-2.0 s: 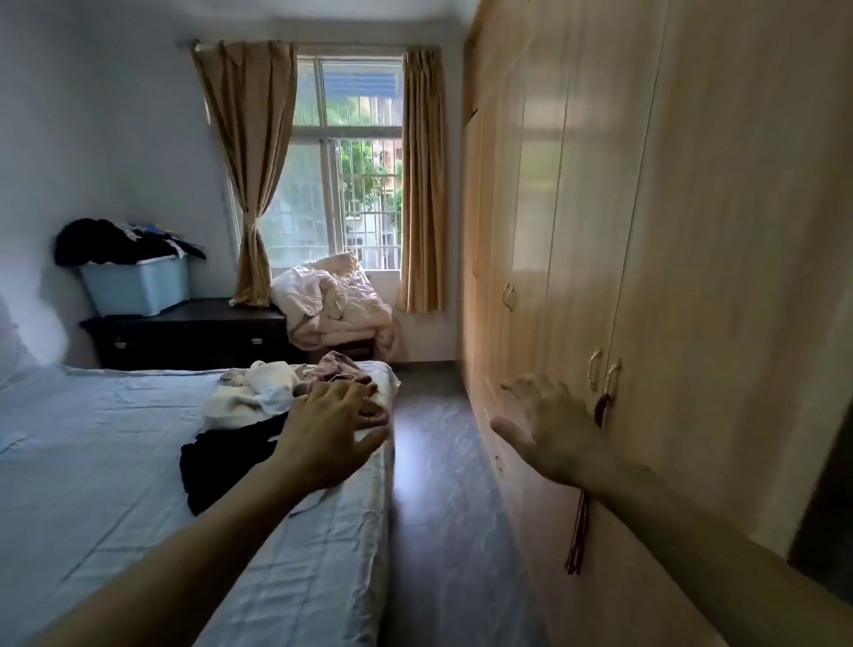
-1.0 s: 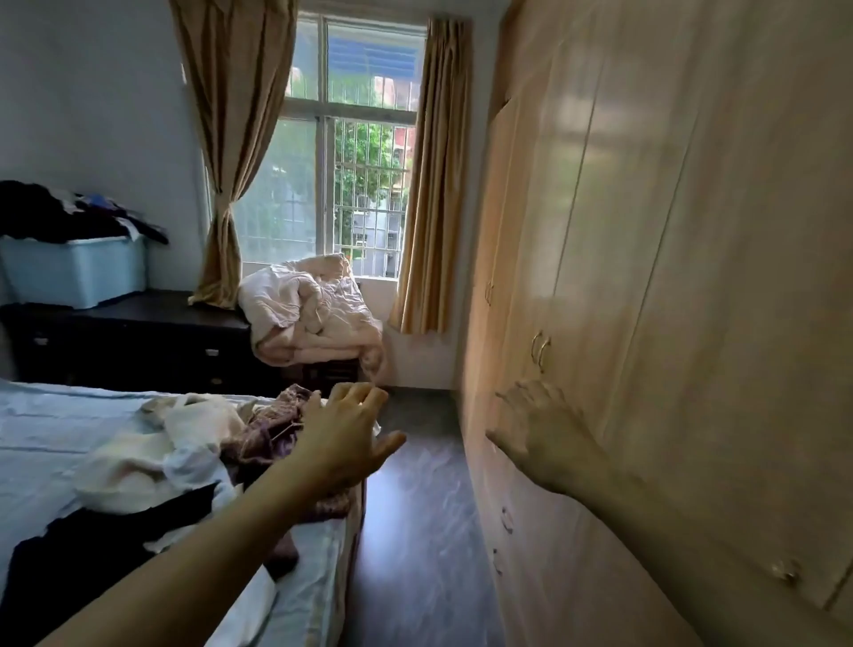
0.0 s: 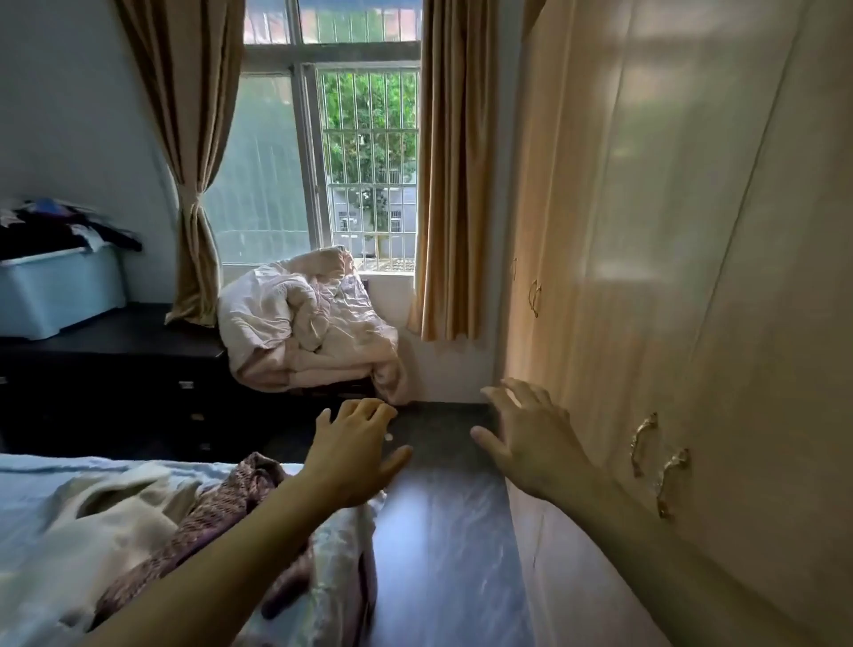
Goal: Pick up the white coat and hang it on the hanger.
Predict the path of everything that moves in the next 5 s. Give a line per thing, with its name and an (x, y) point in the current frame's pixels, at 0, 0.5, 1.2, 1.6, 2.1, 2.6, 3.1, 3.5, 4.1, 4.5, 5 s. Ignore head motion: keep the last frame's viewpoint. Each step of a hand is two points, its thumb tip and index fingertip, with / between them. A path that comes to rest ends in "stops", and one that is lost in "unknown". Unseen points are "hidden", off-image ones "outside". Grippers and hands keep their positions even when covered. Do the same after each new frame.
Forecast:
left hand: (412, 444)/(396, 404) (407, 342)/(396, 328) (392, 296)/(382, 285) (345, 289)/(335, 281) (269, 296)/(252, 291) (217, 307)/(199, 307) (152, 341)/(127, 345) (128, 383)/(103, 393) (93, 420)/(76, 435) (83, 448)/(65, 468) (75, 492)/(53, 517)
right hand: (472, 424)/(483, 386) (444, 328)/(450, 308) (415, 281)/(413, 269) (364, 281)/(360, 271) (282, 284)/(273, 279) (220, 295)/(203, 291) (152, 328)/(126, 327) (113, 364)/(81, 369) (34, 418)/(0, 433) (27, 439)/outside (45, 485)/(17, 505)

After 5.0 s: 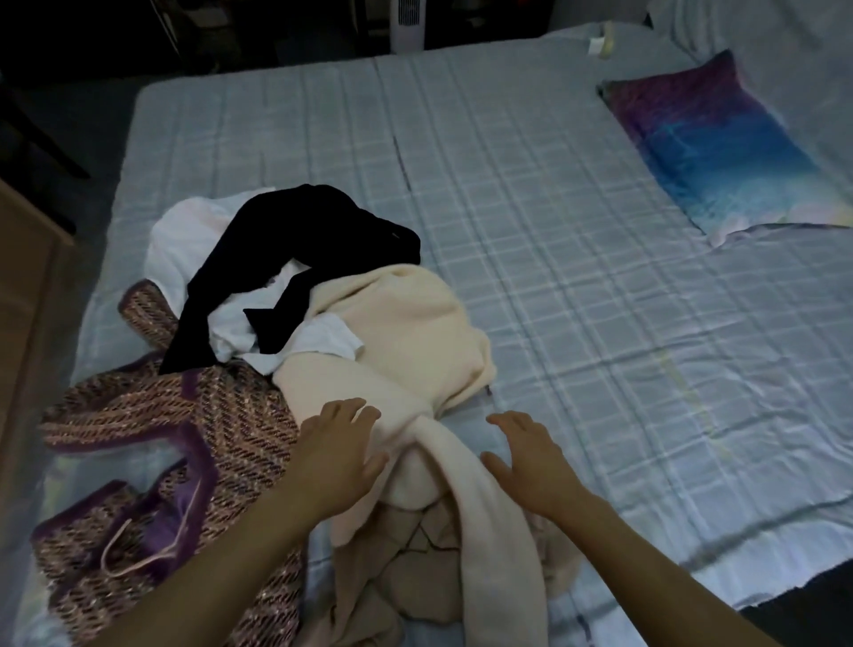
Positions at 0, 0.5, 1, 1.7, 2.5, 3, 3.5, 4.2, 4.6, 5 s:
white fleece coat: (407, 394) (407, 394) (407, 394) (386, 385) (382, 385) (423, 348) (427, 392) (420, 416) (421, 412) (430, 398)
purple hanger: hidden hidden hidden (465, 344) (468, 349) (479, 261) (471, 325) (462, 365) (467, 348) (521, 284)
left hand: (389, 448)/(380, 408) (422, 372)/(416, 342) (434, 321)/(446, 291) (396, 337)/(403, 340) (409, 322)/(406, 327) (412, 253)/(418, 256) (366, 330)/(379, 323) (338, 382)/(360, 356) (375, 359)/(393, 311) (426, 360)/(418, 298)
right hand: (482, 449)/(489, 413) (482, 376)/(494, 349) (436, 354)/(460, 332) (431, 375)/(449, 345) (440, 380)/(438, 366) (495, 314)/(495, 290) (489, 360)/(494, 332) (464, 392)/(478, 396) (485, 351)/(487, 372) (553, 279)/(545, 304)

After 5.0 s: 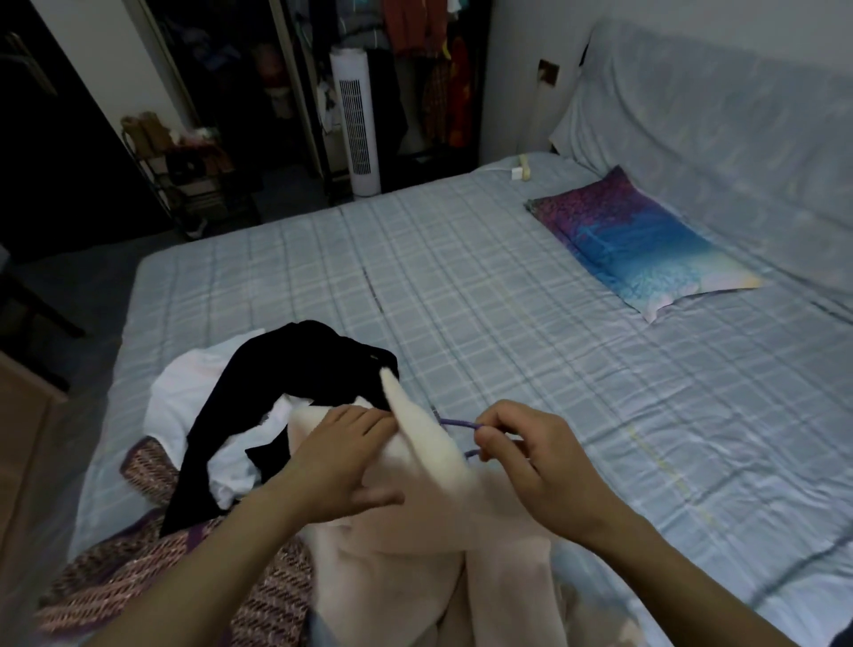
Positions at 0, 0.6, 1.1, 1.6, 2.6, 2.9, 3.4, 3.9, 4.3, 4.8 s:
white fleece coat: (413, 527) (359, 624) outside outside hidden hidden hidden hidden hidden hidden
purple hanger: (462, 430) (459, 352) (465, 241) (545, 260) hidden hidden hidden hidden hidden hidden
left hand: (406, 492)/(393, 437) (307, 412)/(312, 404) (220, 431)/(231, 356) (227, 625)/(257, 524) unknown
right hand: (483, 425)/(479, 446) (475, 332)/(462, 350) (473, 456)/(482, 368) (561, 474)/(582, 416) (632, 579)/(639, 611) outside unknown

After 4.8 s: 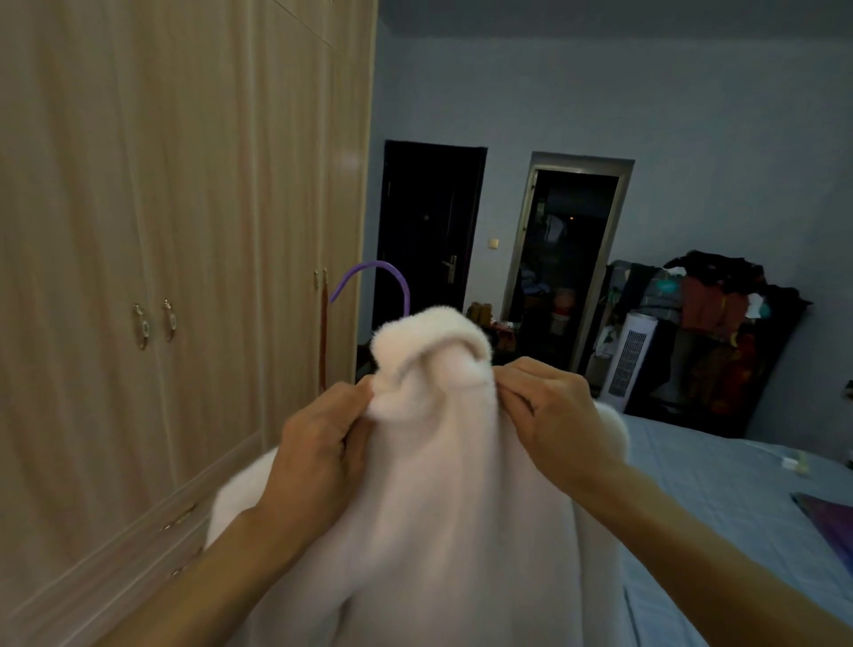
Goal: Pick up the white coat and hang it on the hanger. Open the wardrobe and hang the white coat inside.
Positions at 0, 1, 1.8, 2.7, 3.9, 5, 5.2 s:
white fleece coat: (426, 494) (320, 495) (65, 485) outside outside outside hidden
purple hanger: (386, 277) (311, 303) (68, 222) outside outside outside outside
left hand: (371, 401)/(381, 401) (276, 406)/(283, 388) outside outside unknown
right hand: (495, 384)/(480, 380) (358, 407)/(347, 383) (177, 338)/(146, 303) outside outside outside outside

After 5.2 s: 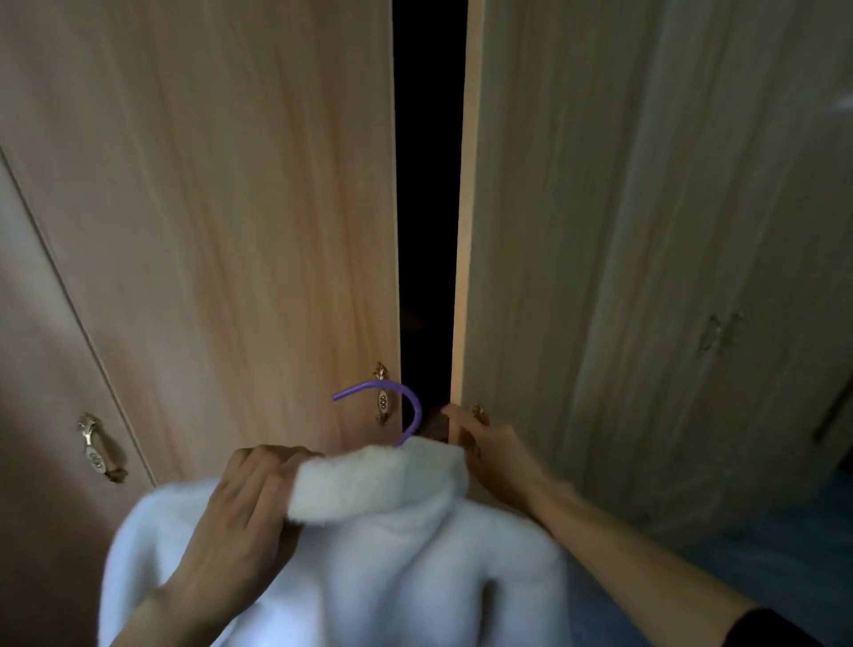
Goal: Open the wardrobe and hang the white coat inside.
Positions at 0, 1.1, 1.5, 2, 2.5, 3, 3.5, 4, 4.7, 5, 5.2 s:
white fleece coat: (367, 554) outside outside (786, 608) (591, 549) (480, 459) (482, 402) (494, 433) outside outside outside
purple hanger: (396, 398) (840, 467) outside (759, 384) (591, 365) (502, 327) (491, 298) (477, 319) (440, 419) (381, 448) (348, 455)
wooden wardrobe door: (546, 240) outside outside stops
wooden wardrobe door: (233, 240) (233, 240) (233, 240) (233, 240) (233, 240) (233, 240) (266, 186) (274, 195) (139, 278) outside outside
left hand: (294, 482)/(318, 452) (713, 535)/(723, 498) (775, 510)/(740, 471) (667, 494)/(663, 455) (530, 466)/(535, 429) (432, 354)/(415, 327) (426, 334)/(419, 305) (394, 404)/(412, 359) outside/(300, 528) outside/(172, 631) outside
right hand: (465, 439)/(448, 405) outside outside (852, 542)/(813, 461) (618, 470)/(618, 431) (534, 410)/(527, 378) (521, 368)/(515, 339) (522, 386)/(511, 354) (511, 535)/(496, 499) (468, 587)/(448, 538) (443, 597)/(418, 546)

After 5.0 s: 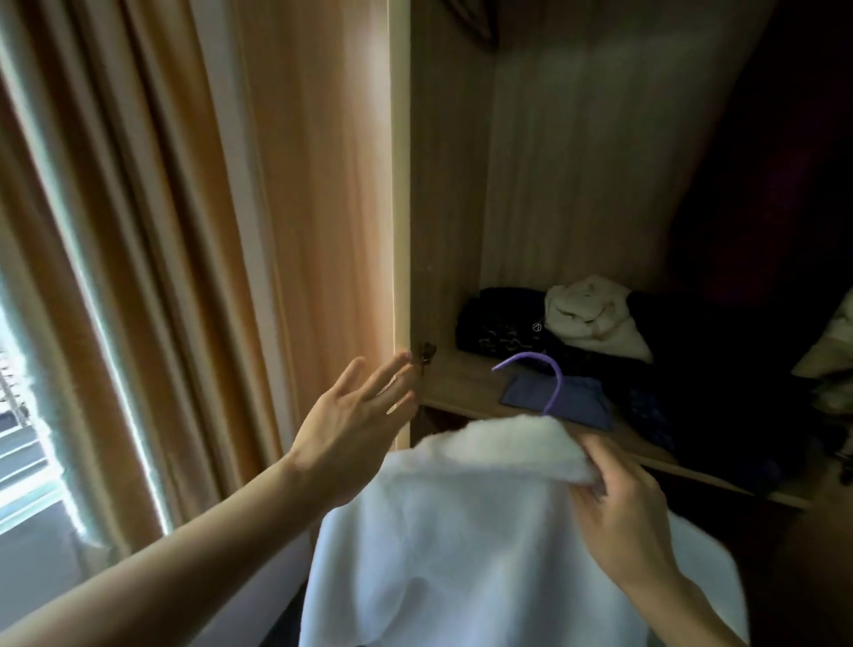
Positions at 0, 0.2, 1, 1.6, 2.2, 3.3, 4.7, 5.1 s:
white fleece coat: (486, 547) (465, 527) (418, 496) (457, 468) (518, 414) (592, 245) (629, 57) (669, 21)
purple hanger: (541, 368) (519, 359) (463, 326) (473, 287) (577, 191) (667, 38) outside outside
wooden wardrobe door: (403, 227) (388, 206) (340, 208) (333, 176) (333, 176) (333, 176) (333, 176) hidden
left hand: (375, 433)/(419, 390) (347, 430)/(392, 390) (259, 419)/(298, 379) (403, 433)/(398, 373) (425, 332)/(488, 280) (517, 180)/(548, 135) (588, 0)/outside outside
right hand: (571, 486)/(566, 440) (549, 474)/(542, 427) (498, 423)/(488, 387) (502, 392)/(497, 359) (592, 326)/(598, 305) (693, 201)/(691, 150) outside outside

